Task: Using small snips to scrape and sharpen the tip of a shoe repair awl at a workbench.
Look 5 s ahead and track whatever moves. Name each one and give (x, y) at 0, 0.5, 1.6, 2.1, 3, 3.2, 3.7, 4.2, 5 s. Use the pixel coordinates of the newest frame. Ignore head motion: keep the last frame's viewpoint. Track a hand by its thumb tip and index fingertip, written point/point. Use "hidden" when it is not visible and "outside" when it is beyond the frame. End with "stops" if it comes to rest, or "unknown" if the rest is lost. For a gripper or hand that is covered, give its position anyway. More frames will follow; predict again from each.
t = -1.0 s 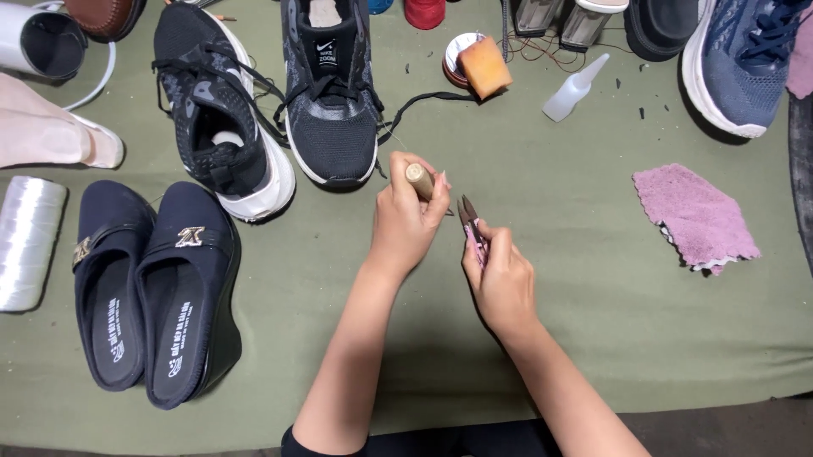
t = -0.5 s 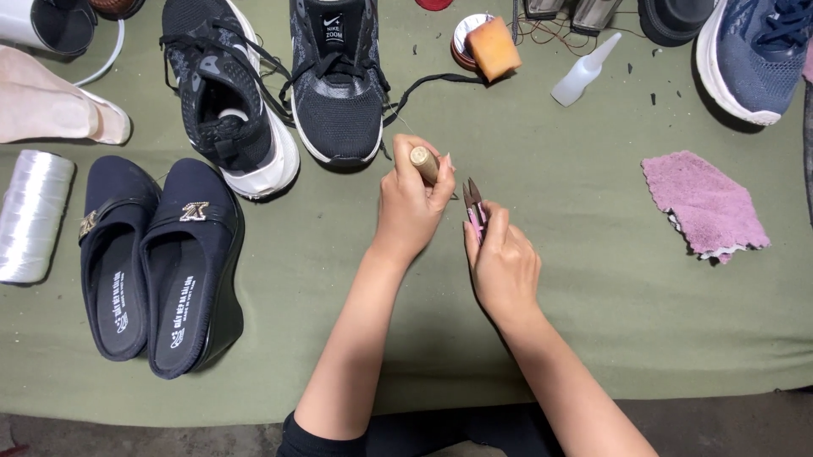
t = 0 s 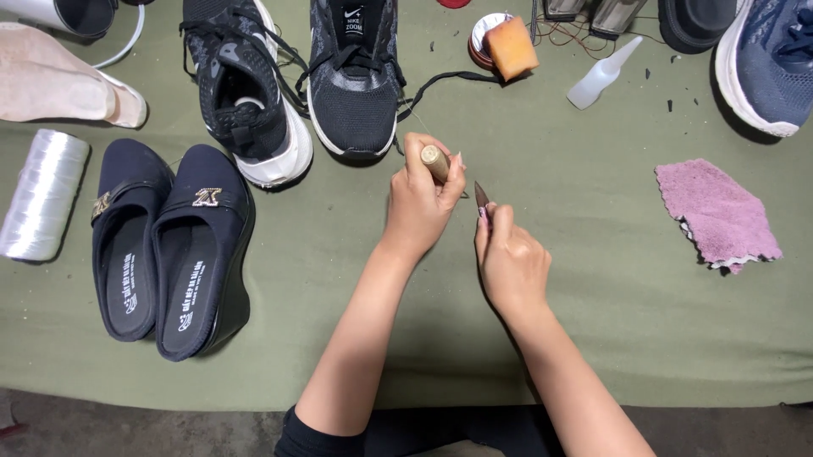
wooden-handled awl: (440, 166) (435, 164) (422, 169) (424, 170) (416, 168) (416, 170) (418, 172) (413, 281) (435, 329)
pink thread snips: (483, 209) (479, 215) (475, 212) (475, 211) (475, 214) (476, 213) (475, 215) (630, 200) (664, 204)
left hand: (456, 157)/(441, 158) (451, 155)/(435, 154) (434, 153)/(417, 154) (436, 156)/(419, 155) (419, 152)/(406, 154) (419, 153)/(407, 156) (424, 154)/(408, 155) (374, 277)/(370, 272) (384, 312)/(385, 309)
right hand: (484, 220)/(494, 219) (477, 228)/(491, 227) (479, 221)/(486, 232) (478, 222)/(487, 235) (478, 225)/(487, 235) (479, 224)/(490, 233) (479, 227)/(487, 229) (618, 217)/(639, 192) (556, 348)/(552, 333)

